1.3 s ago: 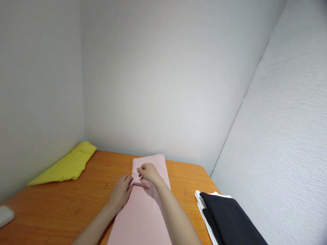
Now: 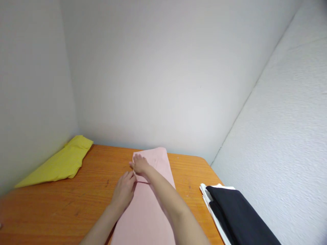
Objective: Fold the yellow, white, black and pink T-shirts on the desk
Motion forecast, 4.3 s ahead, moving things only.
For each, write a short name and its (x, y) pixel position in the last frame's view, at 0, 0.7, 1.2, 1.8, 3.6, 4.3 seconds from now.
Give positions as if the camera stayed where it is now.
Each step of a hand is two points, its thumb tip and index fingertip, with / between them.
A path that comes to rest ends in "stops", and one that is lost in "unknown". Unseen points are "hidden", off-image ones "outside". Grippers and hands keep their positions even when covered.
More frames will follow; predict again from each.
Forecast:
pink T-shirt: (146, 203) (146, 213) (146, 238) outside outside (148, 236)
left hand: (134, 181)/(137, 184) (141, 188)/(137, 176) (139, 193)/(139, 180) outside (99, 228)/(105, 205) (147, 207)/(145, 190)
right hand: (131, 162)/(133, 157) (135, 164)/(141, 156) (167, 197)/(170, 180) outside (214, 236)/(202, 230) (150, 201)/(160, 184)

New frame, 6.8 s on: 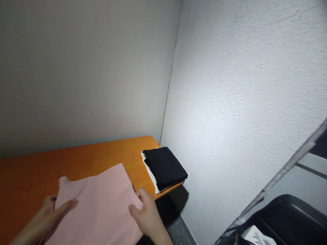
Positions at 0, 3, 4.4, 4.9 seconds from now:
pink T-shirt: (97, 208) (132, 158) (102, 217) (102, 217)
right hand: (133, 207)/(136, 205) (144, 155)/(144, 145) (117, 197)/(112, 192) unknown

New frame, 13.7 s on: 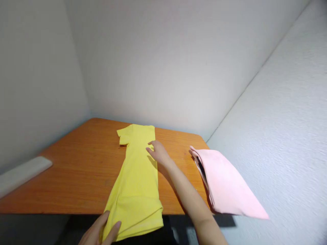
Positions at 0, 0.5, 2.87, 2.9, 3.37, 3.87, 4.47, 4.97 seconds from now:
yellow T-shirt: hidden (140, 182) (135, 172) (135, 172) (135, 172) (135, 172) (135, 153) (134, 152)
right hand: (148, 149)/(149, 146) (164, 213)/(165, 209) (139, 153)/(144, 138) (137, 148)/(143, 135) (134, 136)/(139, 129) (125, 142)/(130, 131) (127, 140)/(131, 130) (127, 140)/(133, 128)

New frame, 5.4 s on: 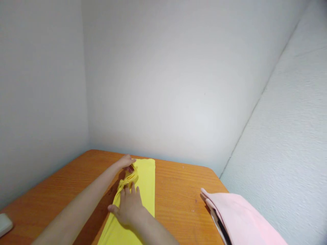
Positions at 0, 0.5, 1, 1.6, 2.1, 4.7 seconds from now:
yellow T-shirt: (134, 204) (135, 202) (130, 212) (133, 210) (131, 232) outside
left hand: (137, 162)/(134, 167) (129, 179)/(134, 175) (133, 188)/(138, 177) (133, 197)/(134, 184) (131, 194)/(133, 182) (94, 231)/(100, 214)
right hand: (107, 206)/(122, 187) (110, 220)/(114, 206) (128, 163)/(129, 162) (132, 160)/(132, 160) (136, 186)/(136, 177) (165, 232)/(161, 223)

